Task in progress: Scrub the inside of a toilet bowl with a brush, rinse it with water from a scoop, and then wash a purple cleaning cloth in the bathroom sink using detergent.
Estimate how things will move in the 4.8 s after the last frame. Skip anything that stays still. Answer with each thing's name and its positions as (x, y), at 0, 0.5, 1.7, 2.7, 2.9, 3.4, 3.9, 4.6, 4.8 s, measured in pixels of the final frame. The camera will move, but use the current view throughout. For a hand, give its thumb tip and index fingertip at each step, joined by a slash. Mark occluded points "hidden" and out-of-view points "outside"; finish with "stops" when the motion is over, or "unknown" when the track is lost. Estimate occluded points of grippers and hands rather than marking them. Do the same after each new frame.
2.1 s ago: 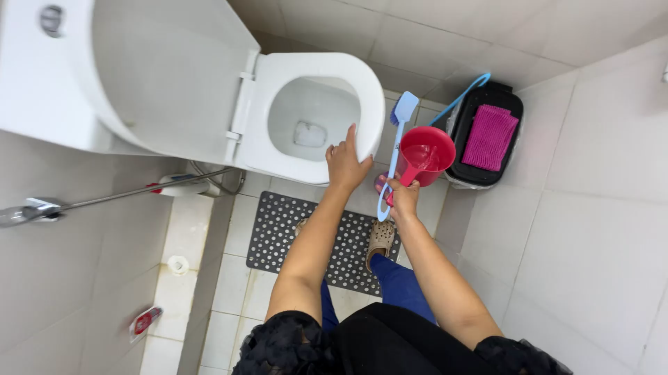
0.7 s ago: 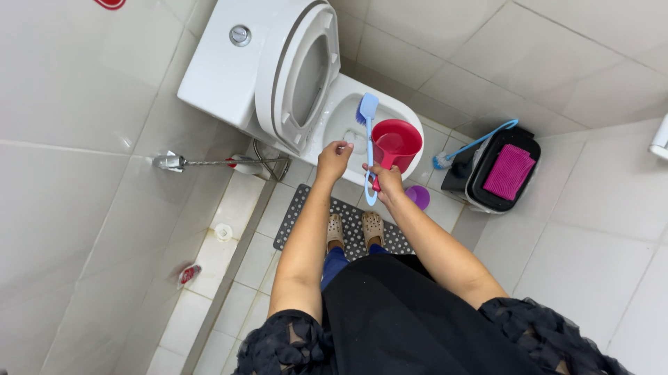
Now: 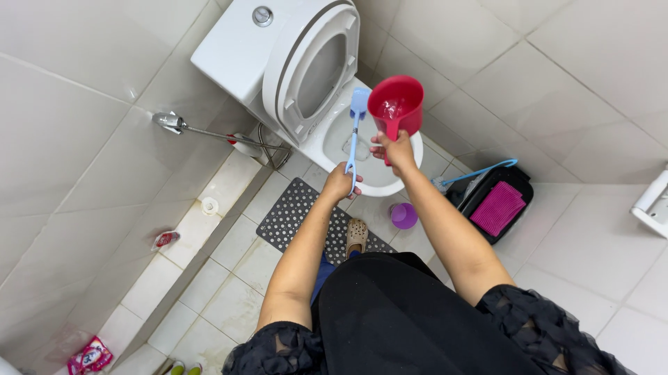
light blue flat-headed toilet brush: (354, 141) (358, 131) (323, 136) (344, 135) (352, 134) (346, 133) (345, 137) (339, 111) (358, 117)
red plastic water scoop: (396, 106) (373, 35) (341, 82) (363, 28) (381, 22) (404, 42) (384, 58) (379, 114) (386, 118)
left hand: (351, 173)/(355, 165) (359, 165)/(359, 155) (327, 167)/(332, 161) (350, 164)/(356, 162) (355, 160)/(362, 159) (351, 159)/(355, 157) (340, 170)/(342, 165) (334, 141)/(330, 128) (343, 146)/(341, 132)
right hand: (380, 132)/(386, 130) (363, 78)/(376, 68) (337, 113)/(346, 100) (352, 61)/(367, 26) (369, 50)/(385, 17) (392, 72)/(406, 46) (383, 87)/(392, 63) (374, 145)/(386, 134) (377, 146)/(391, 135)

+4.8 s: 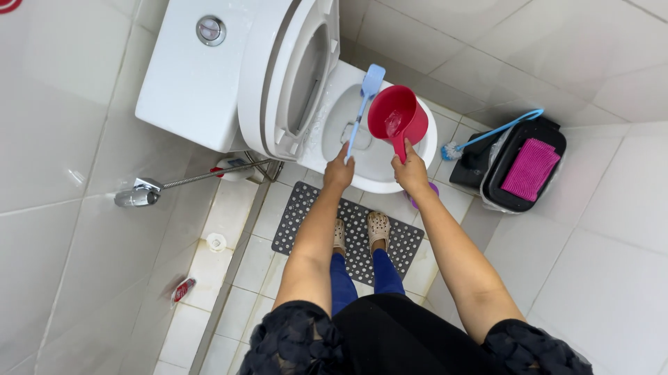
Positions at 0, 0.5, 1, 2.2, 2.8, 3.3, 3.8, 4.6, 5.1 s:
light blue flat-headed toilet brush: (359, 118) (348, 116) (414, 146) (422, 201) (322, 195) (311, 168) (333, 187) (353, 150) (370, 159)
red plastic water scoop: (398, 118) (432, 114) (465, 120) (463, 171) (410, 168) (381, 161) (400, 149) (416, 131) (422, 115)
left hand: (349, 156)/(342, 139) (354, 156)/(347, 140) (401, 176)/(394, 159) (418, 241)/(410, 226) (321, 244)/(312, 226) (309, 215)/(302, 196) (325, 233)/(319, 210) (355, 160)/(353, 162) (376, 182)/(372, 182)
right hand: (394, 155)/(406, 135) (423, 151)/(437, 131) (453, 156)/(462, 133) (454, 218)/(457, 195) (401, 212)/(410, 188) (372, 198)/(386, 177) (395, 187)/(408, 172) (422, 170)/(428, 154) (428, 160)/(434, 145)

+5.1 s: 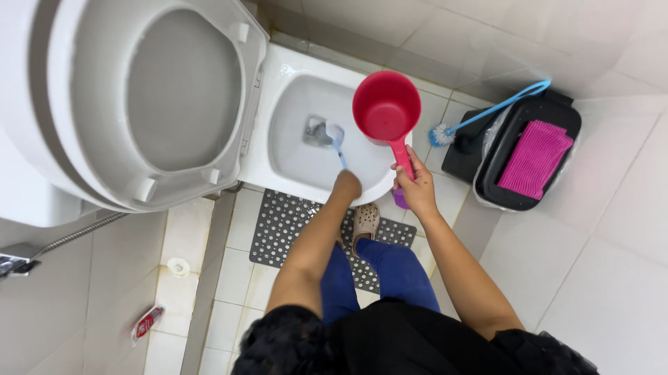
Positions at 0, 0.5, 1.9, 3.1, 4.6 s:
light blue flat-headed toilet brush: (341, 157) (318, 141) (323, 155) (324, 140) (285, 154)
red plastic water scoop: (387, 108) (392, 97) (391, 109) (417, 109) (420, 143)
left hand: (350, 185)/(346, 184) (326, 153)/(328, 156) (323, 169)/(324, 173) (327, 165)/(326, 158) (277, 182)/(277, 177)
right hand: (398, 167)/(406, 146) (405, 157)/(413, 135) (407, 164)/(414, 141) (428, 170)/(437, 147) (435, 194)/(442, 169)

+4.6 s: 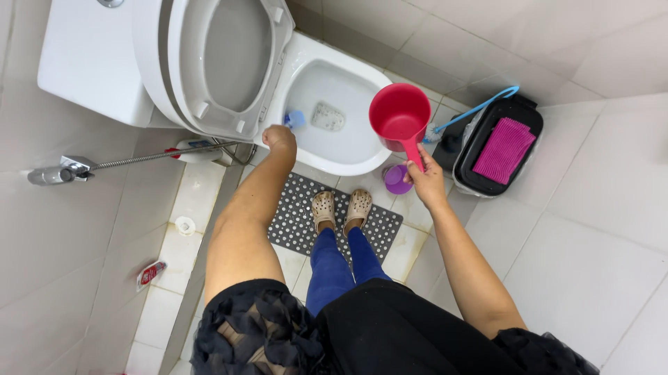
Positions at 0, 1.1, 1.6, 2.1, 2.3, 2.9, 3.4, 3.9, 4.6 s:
light blue flat-headed toilet brush: (287, 126) (311, 134) (312, 129) (312, 127) (294, 127) (307, 143) (342, 103) (339, 122) (337, 112)
red plastic water scoop: (400, 118) (372, 103) (374, 84) (374, 82) (376, 84) (364, 84) (392, 89) (390, 96) (416, 102)
left hand: (278, 149)/(279, 146) (303, 150)/(301, 147) (320, 143)/(316, 136) (312, 148)/(311, 148) (290, 140)/(291, 140) (318, 152)/(318, 151) (362, 131)/(355, 128) (344, 149)/(339, 147) (347, 134)/(348, 133)
right hand: (409, 160)/(416, 142) (385, 142)/(389, 125) (386, 127)/(392, 112) (389, 125)/(394, 110) (392, 127)/(396, 110) (382, 131)/(386, 114) (405, 136)/(410, 118) (401, 140)/(407, 123) (425, 149)/(430, 132)

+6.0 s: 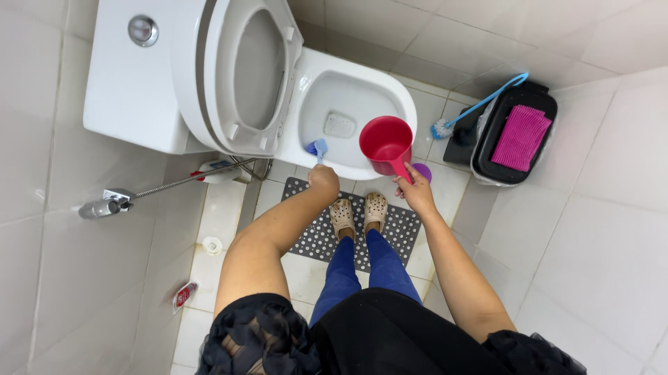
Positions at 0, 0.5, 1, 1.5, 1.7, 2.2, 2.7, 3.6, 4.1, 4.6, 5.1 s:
light blue flat-headed toilet brush: (319, 159) (326, 108) (355, 121) (326, 134) (326, 126) (340, 142) (332, 128) (336, 141) (333, 137) (329, 123) (332, 134)
red plastic water scoop: (386, 145) (397, 121) (404, 99) (385, 113) (380, 111) (383, 112) (386, 102) (388, 112) (376, 105) (383, 106) (383, 107)
left hand: (321, 178)/(320, 174) (325, 129)/(319, 124) (358, 149)/(356, 145) (323, 147)/(322, 148) (322, 146)/(322, 140) (333, 162)/(330, 165) (336, 152)/(335, 146) (332, 151)/(336, 152) (326, 150)/(323, 150) (327, 148)/(326, 141) (335, 148)/(333, 151)
right hand: (399, 175)/(405, 159) (407, 154)/(413, 140) (417, 133)/(422, 118) (400, 143)/(403, 129) (398, 143)/(401, 129) (402, 145)/(403, 132) (407, 140)/(408, 126) (406, 146)/(408, 132) (396, 140)/(398, 126) (399, 142)/(401, 128) (400, 145)/(403, 131)

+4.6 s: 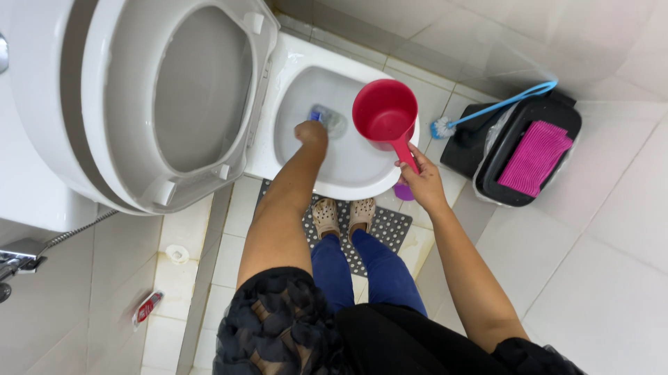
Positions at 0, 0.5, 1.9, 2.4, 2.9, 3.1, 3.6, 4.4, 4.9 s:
light blue flat-headed toilet brush: (314, 120) (318, 128) (347, 147) (320, 164) (375, 179) (352, 197) (344, 231) (246, 355) (197, 372)
red plastic water scoop: (385, 115) (385, 116) (415, 147) (443, 175) (462, 201) (466, 228) (465, 284) (341, 352) (253, 372)
left hand: (311, 151)/(310, 142) (321, 147)/(319, 149) (352, 161)/(355, 166) (329, 189)/(318, 178) (368, 201)/(368, 193) (348, 223)/(342, 211) (333, 275)/(330, 265) outside/(239, 372) outside/(182, 368)
right hand: (402, 165)/(406, 145) (403, 168)/(407, 148) (423, 204)/(432, 181) (447, 232)/(458, 208) (467, 255)/(477, 230) (474, 274)/(481, 249) (488, 322)/(487, 289) outside/(365, 347) outside/(280, 366)

